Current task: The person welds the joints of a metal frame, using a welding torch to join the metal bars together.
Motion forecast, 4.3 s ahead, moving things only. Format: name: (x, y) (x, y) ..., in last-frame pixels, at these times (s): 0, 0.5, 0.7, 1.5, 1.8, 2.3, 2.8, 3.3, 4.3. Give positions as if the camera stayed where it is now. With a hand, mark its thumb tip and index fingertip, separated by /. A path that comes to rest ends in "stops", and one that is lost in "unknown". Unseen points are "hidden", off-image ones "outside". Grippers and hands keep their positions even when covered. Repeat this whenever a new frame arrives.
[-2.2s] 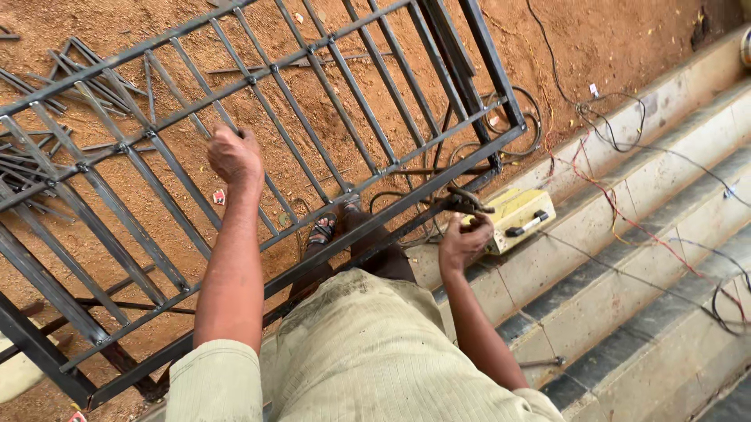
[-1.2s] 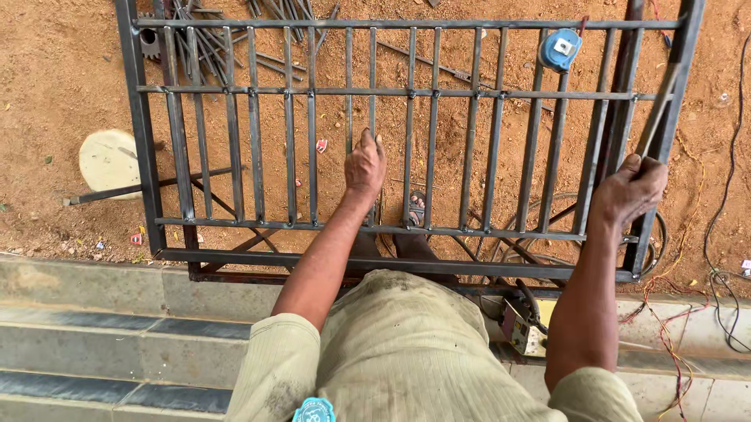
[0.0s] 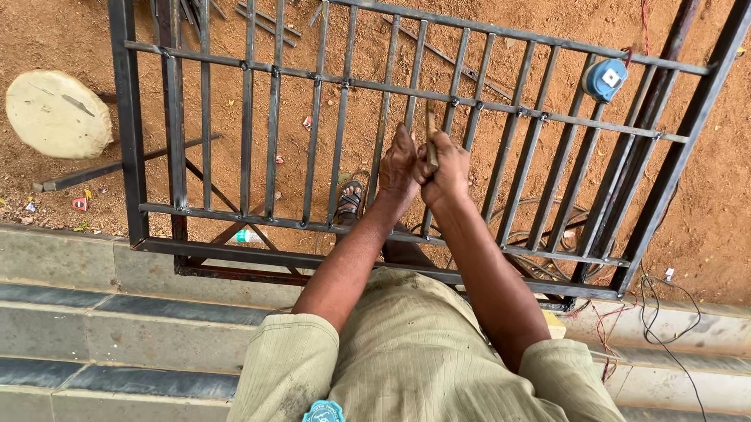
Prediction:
short square metal bar: (431, 138) (422, 137) (426, 144) (443, 164) (413, 136) (401, 129) (433, 159) (436, 179) (451, 246)
left hand: (415, 145)/(400, 126) (415, 141)/(399, 128) (412, 142)/(399, 127) (410, 136)/(409, 134) (412, 140)/(408, 129) (422, 145)/(419, 138) (410, 138)/(405, 132) (410, 118)/(399, 107) (395, 199)/(385, 189)
right hand: (431, 135)/(428, 141) (424, 130)/(422, 135) (428, 130)/(427, 130) (449, 179)/(449, 154) (424, 129)/(424, 136) (405, 122)/(400, 123) (442, 165)/(436, 139) (442, 184)/(435, 163) (448, 248)/(446, 217)

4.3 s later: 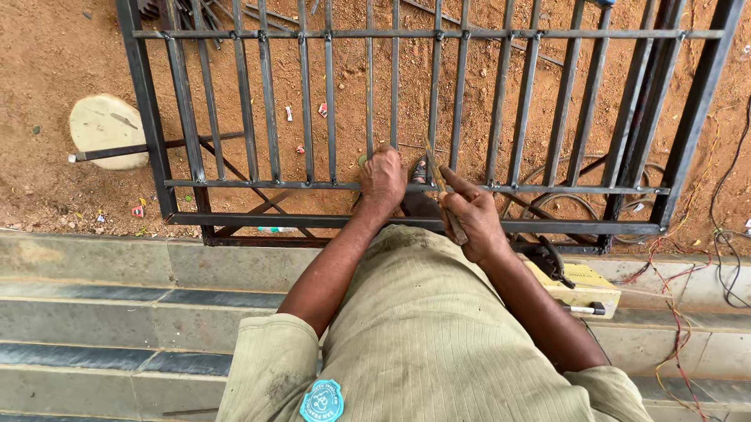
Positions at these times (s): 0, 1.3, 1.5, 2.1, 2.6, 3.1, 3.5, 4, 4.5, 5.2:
short square metal bar: (444, 193) (411, 199) (410, 200) (407, 190) (402, 202) (403, 189) (562, 148) (622, 141) (657, 164) (656, 150)
left hand: (398, 167)/(386, 157) (399, 137)/(398, 143) (398, 139)/(399, 151) (394, 142)/(396, 153) (389, 108)/(393, 103) (394, 73)/(392, 80) (391, 89)/(381, 87) (385, 114)/(374, 113) (384, 128)/(371, 128) (378, 141)/(361, 108)
right hand: (443, 197)/(442, 170) (414, 191)/(416, 196) (414, 190)/(415, 191) (412, 184)/(409, 185) (402, 190)/(400, 186) (406, 193)/(411, 174) (529, 175)/(547, 167) (581, 160)/(609, 157) (624, 176)/(649, 173) (475, 237)/(474, 237)

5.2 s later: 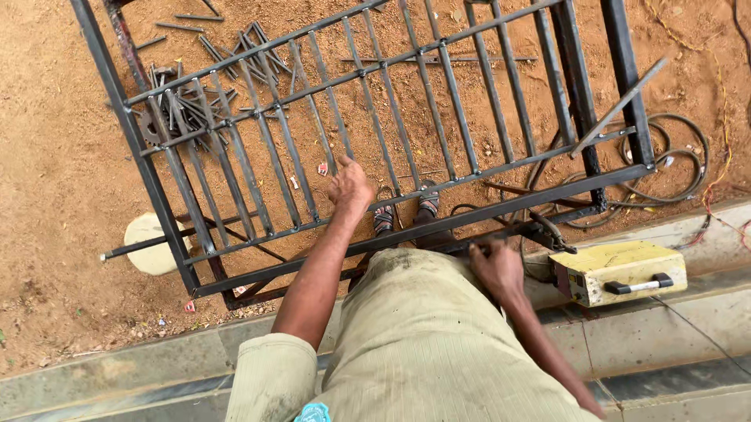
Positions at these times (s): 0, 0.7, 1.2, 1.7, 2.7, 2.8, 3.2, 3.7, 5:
welding electrode holder with rod: (544, 232) (558, 254) (449, 315) (380, 294) (374, 288) (373, 288) stops
left hand: (361, 185)/(339, 162) (343, 154)/(342, 151) (333, 128)/(343, 125) (338, 127)/(344, 126) (351, 126)/(353, 126) (350, 127)/(352, 126) (350, 129)/(350, 128) stops
right hand: (476, 248)/(477, 249) (557, 245)/(560, 241) (437, 328)/(491, 303) (385, 312)/(427, 264) (381, 310)/(418, 260) stops

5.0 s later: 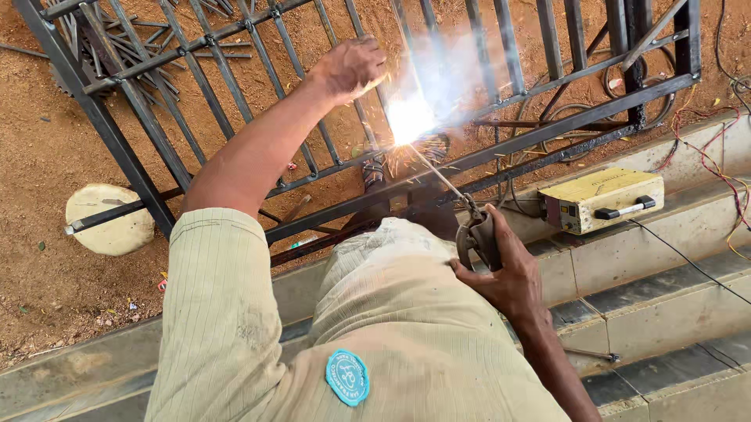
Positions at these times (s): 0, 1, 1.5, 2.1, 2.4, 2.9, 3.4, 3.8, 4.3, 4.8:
welding electrode holder with rod: (479, 238) (496, 236) (538, 174) (436, 117) (430, 115) (429, 111) (570, 132) (596, 145) (520, 133) (427, 124)
left hand: (369, 69)/(364, 74) (373, 66)/(367, 71) (359, 65)/(369, 65) (369, 71)/(353, 76) (370, 75)/(355, 78) (372, 74)/(362, 79) (375, 69)/(350, 32) (377, 71)/(359, 59) (373, 77)/(348, 57) (385, 105)/(366, 104)
right hand: (454, 265)/(493, 203) (461, 254)/(513, 199) (491, 204)/(552, 142) (413, 158)/(444, 73) (410, 152)/(437, 68) (410, 150)/(438, 68) (524, 153)/(585, 106) (545, 160)/(613, 127) (481, 159)/(535, 104) (407, 158)/(432, 82)

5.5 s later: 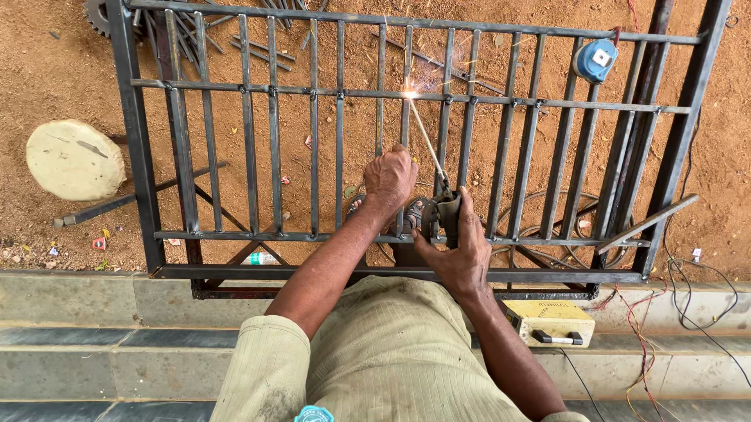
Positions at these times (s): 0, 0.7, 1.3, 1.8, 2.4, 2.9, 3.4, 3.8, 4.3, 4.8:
welding electrode holder with rod: (445, 217) (443, 218) (482, 233) (560, 322) (577, 315) (590, 321) (620, 345) (527, 336) (464, 334) (482, 261)
left hand: (410, 161)/(396, 159) (411, 163)/(399, 169) (408, 166)/(397, 156) (407, 161)/(400, 144) (397, 160)/(397, 161) (397, 162)/(399, 167) (400, 167)/(399, 166) (384, 156)/(379, 157) (396, 127)/(382, 127) (388, 106)/(378, 109)
right hand: (415, 234)/(466, 186) (417, 235)/(465, 188) (447, 244)/(507, 206) (516, 308)/(577, 316) (551, 291)/(588, 310) (563, 298)/(593, 319) (596, 319)/(634, 340) (493, 319)/(549, 332) (424, 331)/(494, 317) (443, 276)/(500, 235)

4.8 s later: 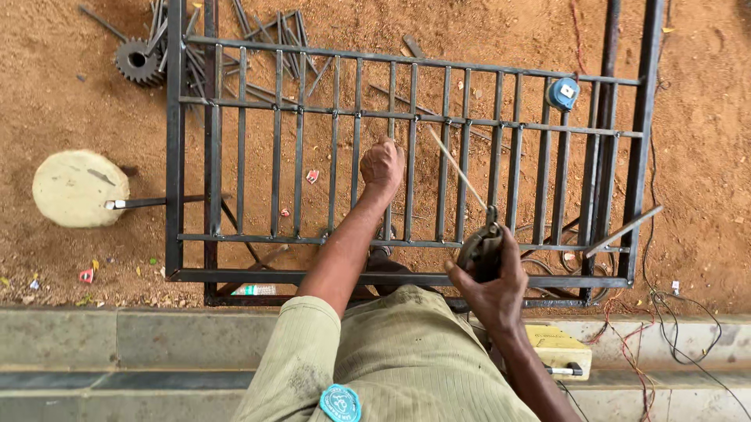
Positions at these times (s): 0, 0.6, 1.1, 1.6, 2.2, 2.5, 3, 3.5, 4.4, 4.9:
welding electrode holder with rod: (482, 250) (504, 236) (465, 207) (452, 201) (454, 201) (453, 202) (453, 203) (455, 200) (452, 203) (451, 206)
right hand: (451, 265)/(495, 228) (472, 251)/(513, 211) (441, 224)/(476, 176) (429, 221)/(461, 171) (431, 218)/(464, 170) (432, 220)/(463, 173) (432, 221)/(462, 172) (433, 217)/(462, 169) (434, 223)/(460, 174) (439, 222)/(465, 180)

